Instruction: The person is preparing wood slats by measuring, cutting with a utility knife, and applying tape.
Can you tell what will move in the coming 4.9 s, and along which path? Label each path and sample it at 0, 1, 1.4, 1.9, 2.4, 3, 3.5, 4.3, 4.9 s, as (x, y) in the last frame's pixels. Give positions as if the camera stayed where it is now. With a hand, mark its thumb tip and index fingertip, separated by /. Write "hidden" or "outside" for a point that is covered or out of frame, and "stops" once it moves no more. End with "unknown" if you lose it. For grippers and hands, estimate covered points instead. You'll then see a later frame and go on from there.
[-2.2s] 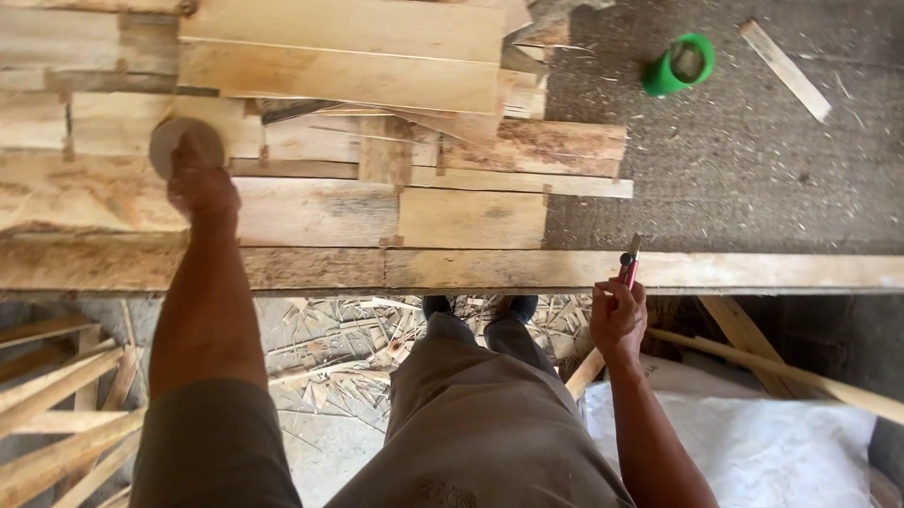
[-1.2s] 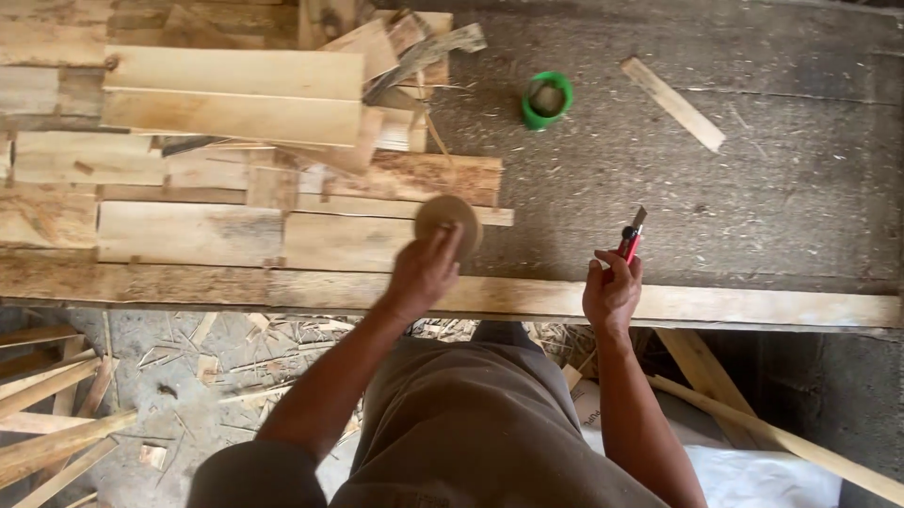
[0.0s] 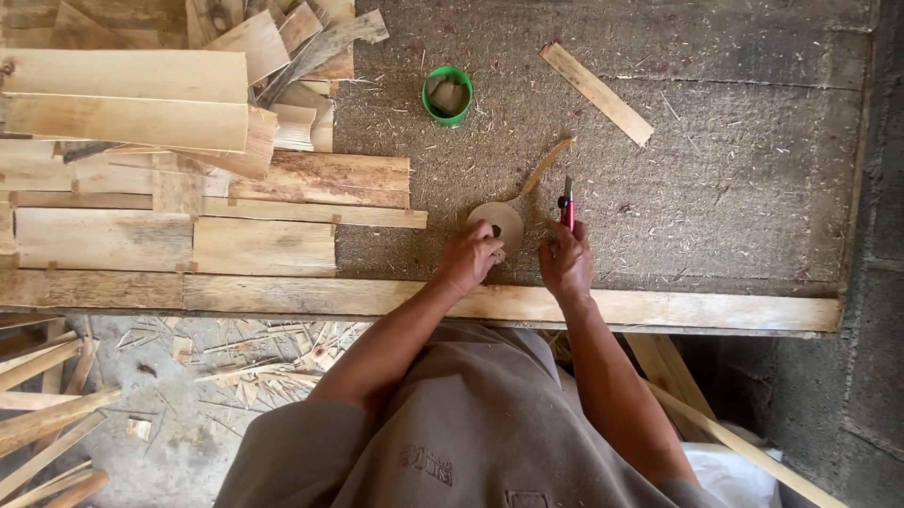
red utility knife: (566, 210) (595, 222) (598, 224) (611, 211) (620, 213) (615, 213) (560, 219) (560, 206) (552, 211)
left hand: (499, 261)/(502, 246) (515, 211)/(515, 213) (493, 178)/(492, 182) (414, 279)/(411, 282) (560, 287)/(560, 282) (618, 205)/(615, 205) (563, 155)/(564, 159) (583, 149)/(581, 146) (569, 169)/(569, 169)
right hand: (545, 244)/(552, 225) (567, 253)/(574, 233) (571, 254)/(580, 232) (605, 243)/(599, 226) (610, 248)/(607, 228) (604, 241)/(602, 224) (523, 248)/(544, 230) (499, 235)/(546, 219) (534, 221)/(542, 227)

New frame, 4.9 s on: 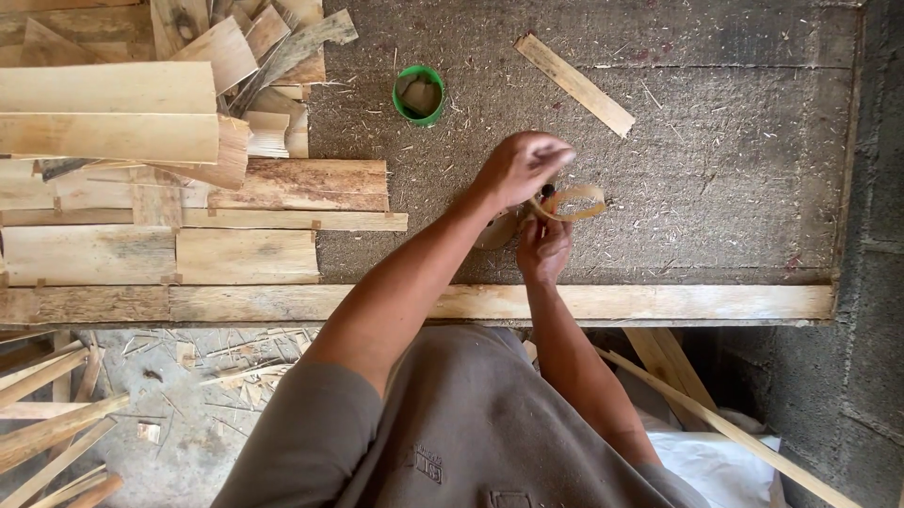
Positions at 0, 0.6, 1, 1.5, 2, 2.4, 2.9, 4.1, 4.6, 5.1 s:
roll of brown paper tape: (494, 227) (495, 217) (455, 233) (293, 278) (118, 292) (85, 290) (32, 280) (49, 257) (52, 252) (6, 252)
red utility knife: (547, 202) (571, 188) (578, 171) (482, 176) (339, 225) (290, 222) (250, 231) (201, 264) (193, 243) outside
left hand: (561, 160)/(561, 160) (509, 250)/(482, 177) (479, 263)/(450, 185) (343, 293)/(318, 230) (200, 305)/(175, 247) (159, 304)/(119, 250) (82, 288)/(67, 242) (118, 267)/(34, 217) (93, 279)/(68, 219) outside
right hand: (529, 212)/(537, 219) (553, 209)/(554, 215) (558, 189)/(558, 197) (468, 191)/(469, 203) (333, 228)/(336, 231) (282, 225)/(291, 221) (239, 226)/(250, 219) (195, 258)/(203, 260) (185, 241)/(200, 241) outside

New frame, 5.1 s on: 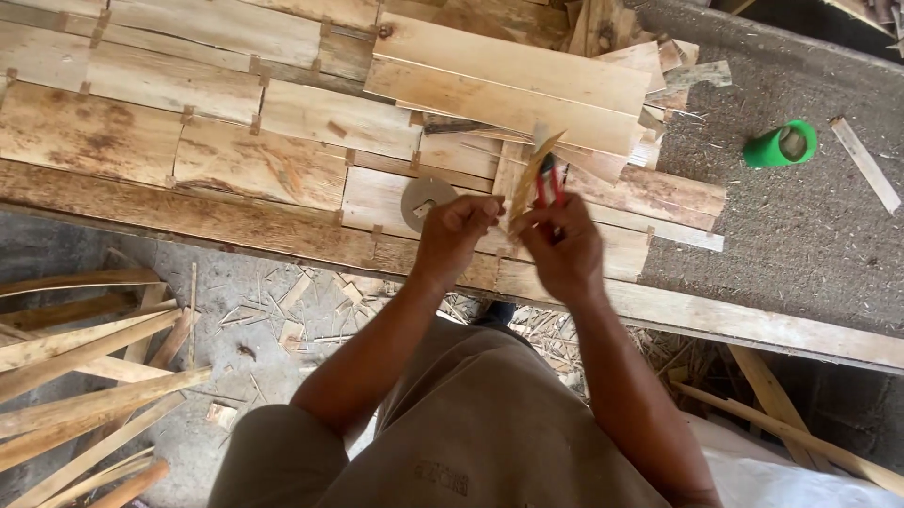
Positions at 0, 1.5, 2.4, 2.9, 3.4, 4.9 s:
red utility knife: (549, 181) (451, 240) (447, 228) (460, 231) (478, 233) (449, 228)
left hand: (491, 208)/(501, 206) (424, 234)/(430, 206) (432, 223)/(437, 202) (427, 219)/(438, 185) (436, 219)/(434, 210) (432, 223)/(437, 205)
right hand: (521, 225)/(522, 224) (484, 251)/(460, 236) (481, 244)/(455, 223) (488, 252)/(468, 227) (503, 251)/(490, 230) (481, 246)/(457, 224)

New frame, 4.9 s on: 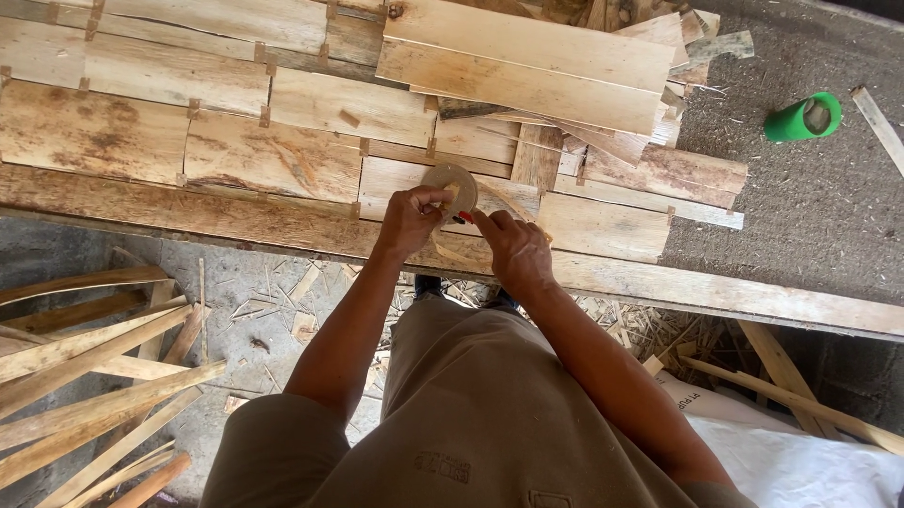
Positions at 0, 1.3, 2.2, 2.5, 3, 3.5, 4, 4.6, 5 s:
left hand: (448, 213)/(453, 194) (432, 217)/(434, 196) (437, 218)/(443, 193) (436, 213)/(441, 184) (439, 204)/(439, 195) (438, 212)/(438, 194) (440, 217)/(446, 191) (443, 214)/(447, 188) (440, 209)/(443, 183)

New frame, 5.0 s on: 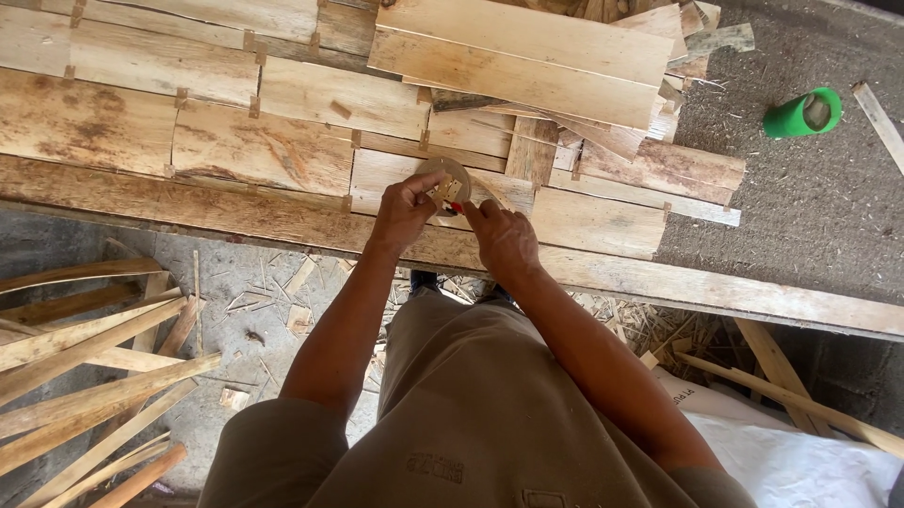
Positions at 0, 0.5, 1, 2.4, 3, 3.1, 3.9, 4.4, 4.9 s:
red utility knife: (458, 207) (482, 206) (482, 202) (461, 210) (477, 211) (480, 211) (460, 217) stops
left hand: (441, 202)/(445, 176) (431, 191)/(431, 182) (430, 196)/(430, 185) (440, 208)/(445, 188) (441, 199)/(435, 194) (437, 201)/(436, 193) (432, 215)/(443, 190) (434, 214)/(444, 184) (435, 214)/(445, 182)
right hand: (490, 230)/(467, 203) (515, 231)/(492, 203) (507, 222)/(496, 198) (497, 227)/(471, 207) (513, 234)/(486, 206) (515, 234)/(490, 208) (496, 229)/(471, 212) stops

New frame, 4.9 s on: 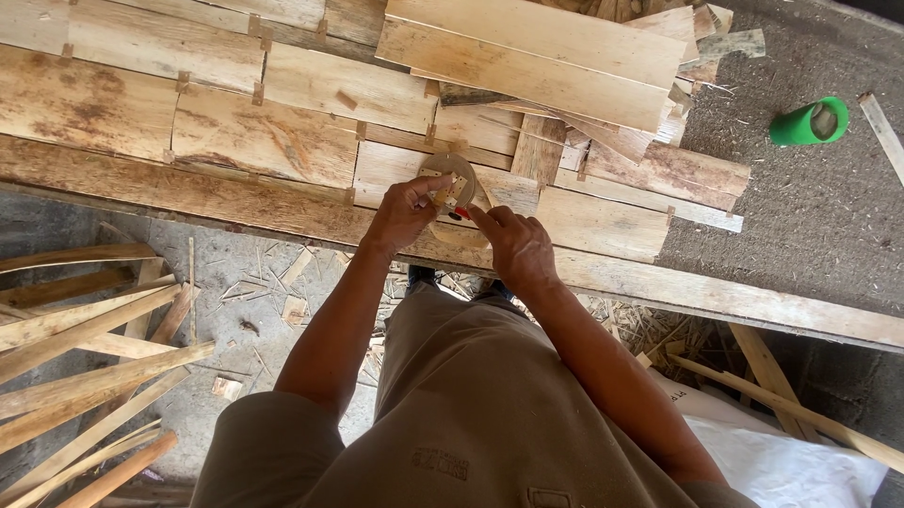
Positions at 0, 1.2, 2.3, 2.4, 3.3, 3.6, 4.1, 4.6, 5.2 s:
red utility knife: (463, 213) (550, 198) (526, 175) (526, 175) (547, 191) (547, 193) (542, 196) (547, 197) (549, 200)
left hand: (439, 210)/(450, 177) (449, 199)/(433, 166) (407, 244)/(403, 238) (406, 253)/(403, 247) (500, 74)/(494, 70) outside (233, 42)/(245, 50) (461, 142)/(439, 136) (404, 103)/(403, 99)
right hand: (500, 226)/(473, 208) (556, 214)/(558, 212) (438, 133)/(437, 133) (439, 131)/(439, 132) (538, 216)/(565, 187) (544, 223)/(563, 200) (545, 221)/(556, 206) (550, 222)/(560, 208) (553, 227)/(565, 215)

